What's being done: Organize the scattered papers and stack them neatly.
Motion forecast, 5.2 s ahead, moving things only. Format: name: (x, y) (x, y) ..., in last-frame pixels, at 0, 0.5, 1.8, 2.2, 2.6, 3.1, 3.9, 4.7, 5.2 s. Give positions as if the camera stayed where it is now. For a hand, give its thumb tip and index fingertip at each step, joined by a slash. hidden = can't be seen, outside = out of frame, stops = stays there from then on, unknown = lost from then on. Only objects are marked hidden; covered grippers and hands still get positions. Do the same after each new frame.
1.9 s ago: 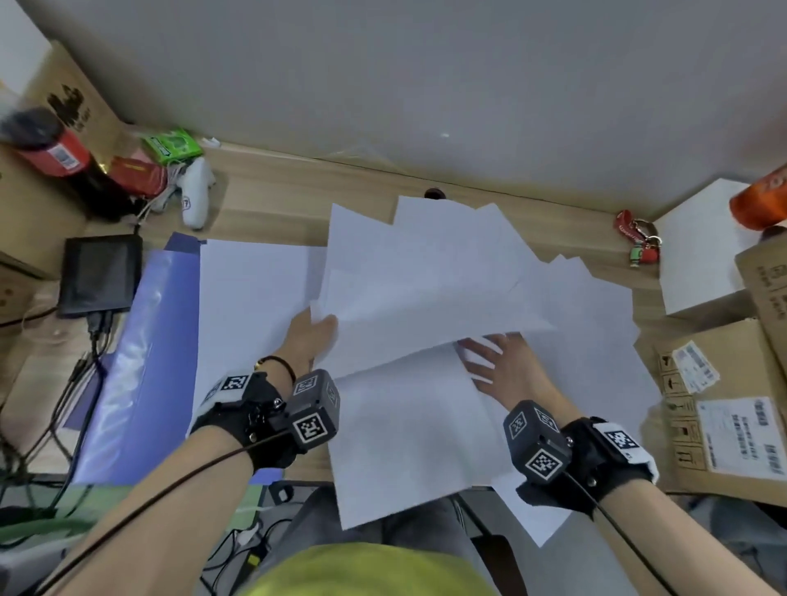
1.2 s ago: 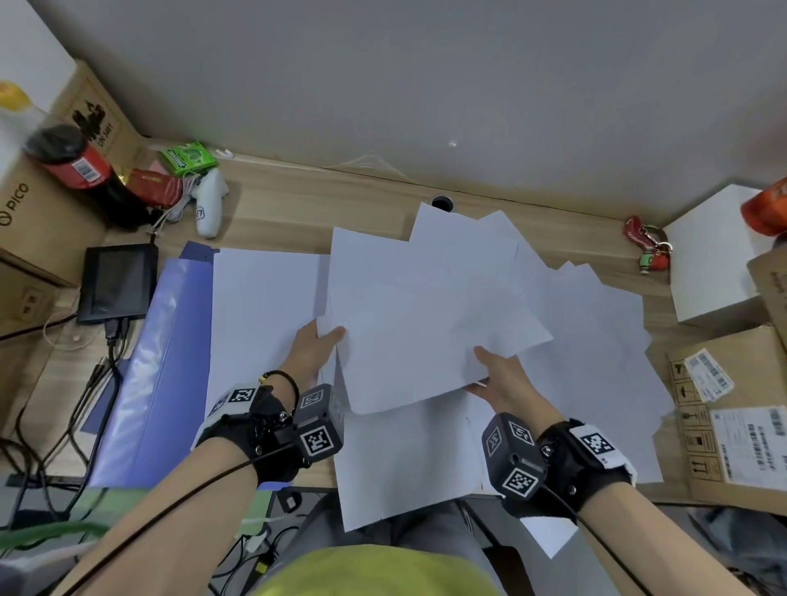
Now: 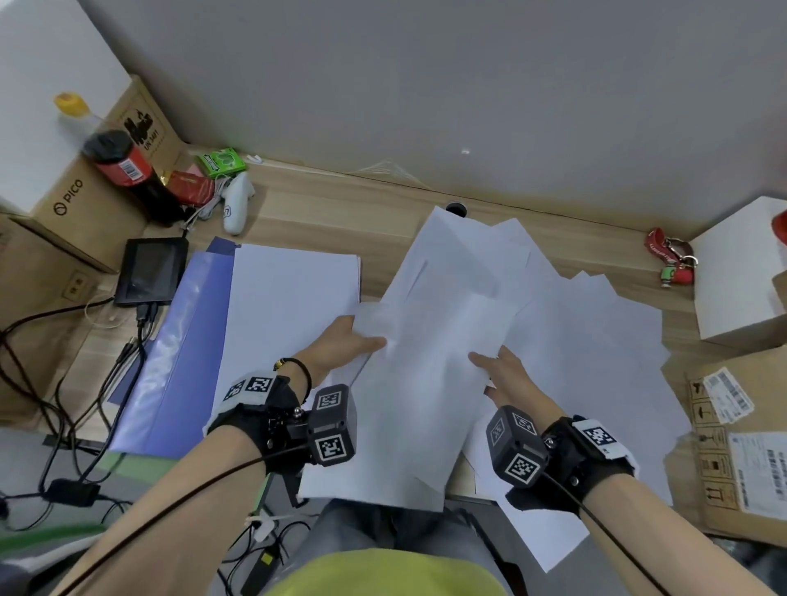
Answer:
bunch of white paper sheets: (412, 387) (468, 242) (491, 249) (475, 274) (446, 343) (310, 333) hidden hidden hidden
bunch of white paper sheets: hidden hidden hidden hidden hidden (474, 289) (474, 289) (519, 315) (486, 219)
left hand: (386, 340)/(385, 327) (422, 258)/(412, 237) (447, 263)/(437, 243) (440, 289)/(419, 269) (407, 314)/(399, 302) (254, 324)/(256, 303) (354, 281)/(354, 272) (470, 296)/(473, 292) (418, 239)/(416, 228)
right hand: (465, 354)/(473, 350) (489, 292)/(490, 278) (505, 283)/(510, 259) (500, 303)/(496, 287) (494, 337)/(486, 320) (366, 339)/(363, 313) (421, 325)/(415, 318) (553, 368)/(552, 352) (485, 329)/(481, 327)

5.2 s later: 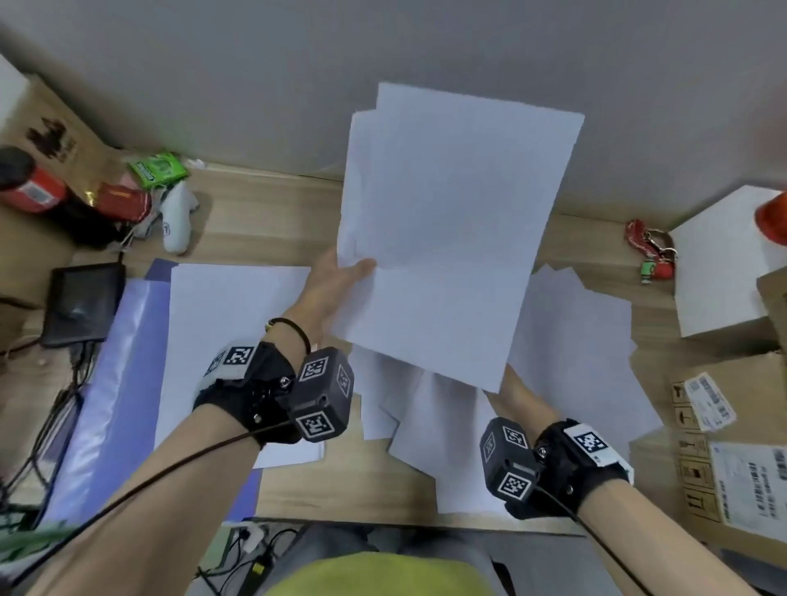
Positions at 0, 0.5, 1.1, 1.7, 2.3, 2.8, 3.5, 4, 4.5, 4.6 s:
bunch of white paper sheets: (449, 234) (470, 371) (478, 378) (423, 336) (443, 367) (494, 385) (448, 363) (362, 395) (416, 379) (439, 386)
left hand: (375, 259)/(373, 244) (412, 344)/(402, 325) (437, 370)/(430, 359) (386, 340)/(371, 331) (380, 352)/(370, 336) (428, 327)/(427, 325) (331, 373)/(336, 340) (300, 390)/(297, 357) (326, 384)/(323, 361) (340, 378)/(335, 357)
right hand: (456, 349)/(452, 346) (549, 409)/(568, 413) (499, 406)/(506, 393) (470, 367)/(478, 363) (488, 379)/(495, 371) (532, 416)/(535, 403) (499, 383)/(503, 380) (407, 364)/(411, 361) (467, 368)/(482, 365) (499, 381)/(506, 375)

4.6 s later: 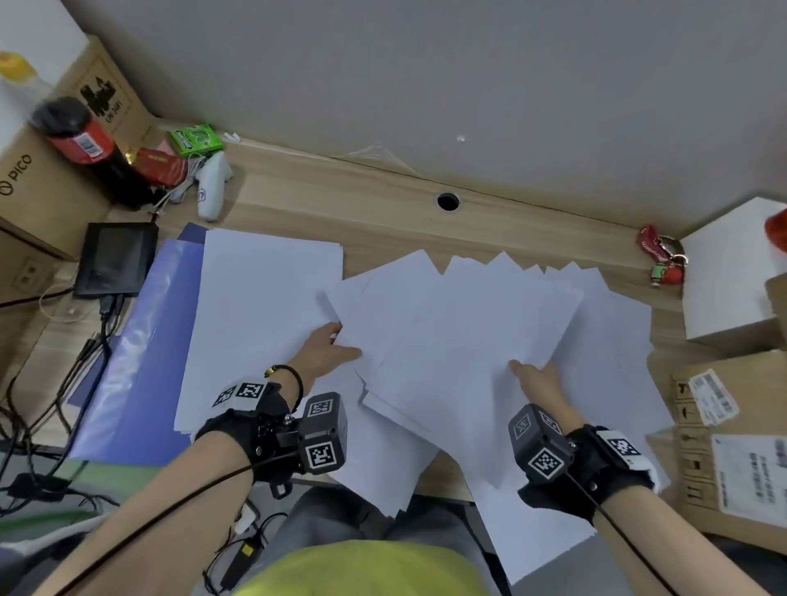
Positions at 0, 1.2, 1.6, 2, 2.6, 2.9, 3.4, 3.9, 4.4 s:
bunch of white paper sheets: (455, 362) (435, 329) (416, 317) (376, 331) (413, 343) (409, 335) (432, 220) (457, 236) (475, 266)
left hand: (360, 349)/(355, 330) (384, 308)/(377, 293) (367, 297)/(363, 286) (334, 300)/(328, 294) (356, 300)/(357, 308) (364, 339)/(360, 323) (363, 268)/(356, 235) (405, 244)/(399, 215) (426, 259)/(420, 237)
right hand: (512, 363)/(518, 360) (488, 341)/(479, 348) (516, 318)/(508, 326) (603, 326)/(592, 325) (466, 398)/(463, 387) (459, 381)/(459, 370) (479, 282)/(473, 257) (508, 284)/(511, 248) (521, 307)/(525, 274)

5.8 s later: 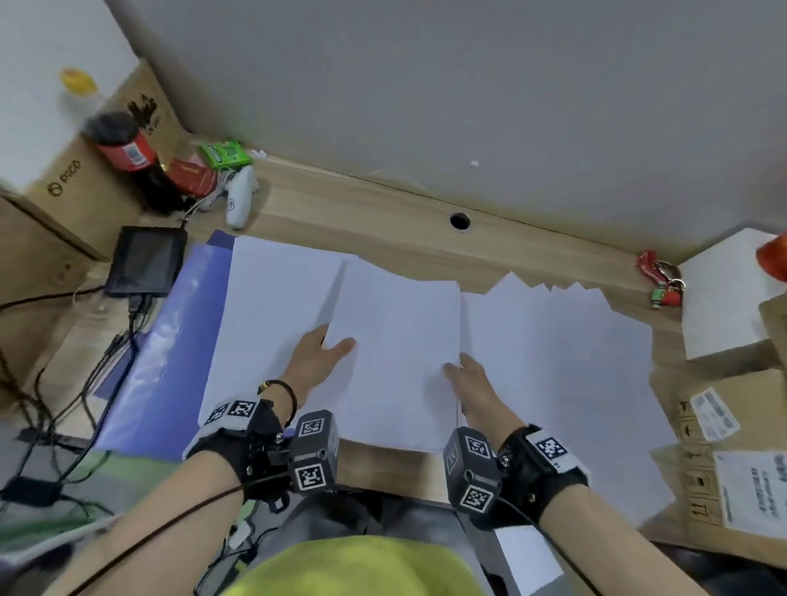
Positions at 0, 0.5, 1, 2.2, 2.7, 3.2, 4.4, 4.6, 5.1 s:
stack of white paper: (273, 332) (294, 326) (313, 321) (295, 313) stops
bunch of white paper sheets: (393, 356) (294, 333) hidden hidden hidden hidden hidden hidden hidden
bunch of white paper sheets: (572, 381) (572, 381) (572, 381) (589, 357) (597, 366) (595, 372) (623, 390) (609, 405) (553, 444)
left hand: (356, 331)/(353, 326) (240, 329)/(220, 305) (265, 312)/(246, 305) (449, 347)/(452, 334) (477, 357)/(458, 301) (454, 357)/(439, 315) (470, 362)/(484, 338) (468, 372)/(479, 353) (437, 399)/(452, 375)
right hand: (445, 367)/(443, 358) (355, 354)/(354, 341) (362, 343)/(357, 335) (553, 371)/(558, 360) (597, 419)/(602, 414) (550, 378)/(556, 387) (585, 380)/(576, 386) (570, 395)/(570, 395) (536, 424)/(538, 418)

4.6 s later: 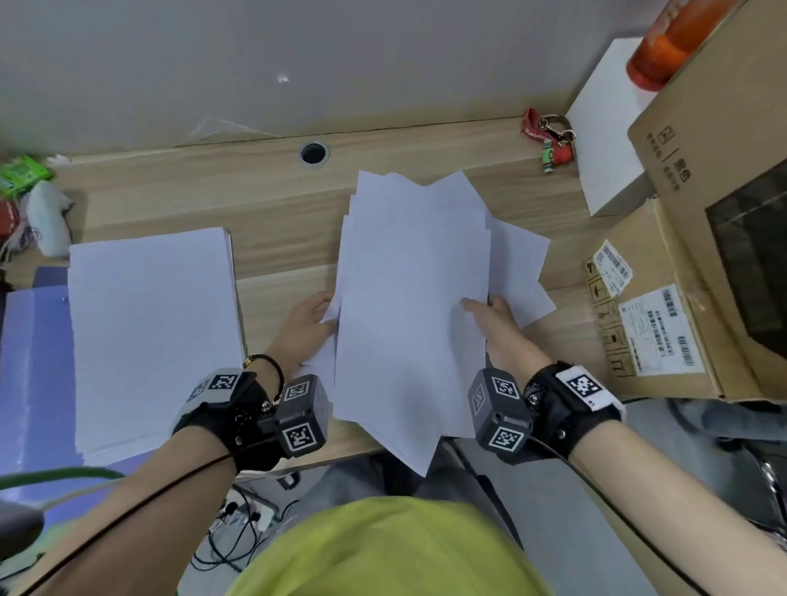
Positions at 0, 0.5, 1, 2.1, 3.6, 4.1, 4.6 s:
bunch of white paper sheets: (412, 320) (374, 362) (393, 351) (302, 305) (277, 202) (290, 246) (176, 327)
left hand: (345, 318)/(350, 295) (317, 359)/(329, 328) (298, 352)/(294, 339) (264, 304)/(263, 286) (226, 202)/(215, 178) (235, 263)/(238, 248) (133, 324)/(122, 297)
right hand: (460, 300)/(468, 298) (429, 344)/(434, 336) (476, 350)/(469, 348) (375, 285)/(373, 276) (383, 216)/(368, 184) (379, 256)/(372, 264) (284, 325)/(275, 317)

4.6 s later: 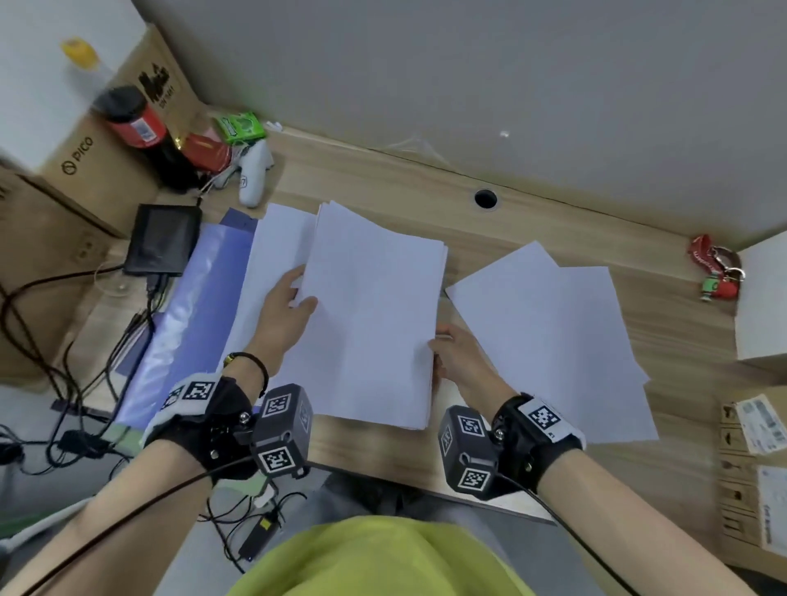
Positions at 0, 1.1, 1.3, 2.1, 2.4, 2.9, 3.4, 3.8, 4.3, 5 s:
stack of white paper: (271, 264) (271, 264) (271, 264) (271, 264) (271, 264) (271, 264) (270, 274) (278, 267) (301, 251) (363, 290)
bunch of white paper sheets: (559, 344) (559, 344) (559, 344) (515, 352) (510, 350) (470, 339) hidden hidden hidden hidden
left hand: (312, 295)/(309, 267) (376, 288)/(386, 271) (432, 310)/(434, 305) (499, 312)/(487, 287) (506, 315)/(486, 299) (469, 318)/(461, 297) (294, 281)/(272, 256) (315, 285)/(299, 261) (328, 256)/(302, 214) (357, 279)/(363, 268)
right hand: (428, 347)/(421, 336) (501, 324)/(493, 315) (593, 361)/(586, 352) (582, 357)/(595, 355) (571, 357)/(585, 353) (509, 346)/(523, 353) (383, 321)/(382, 315) (396, 321)/(398, 311) (419, 339)/(421, 312) (447, 326)/(447, 325)

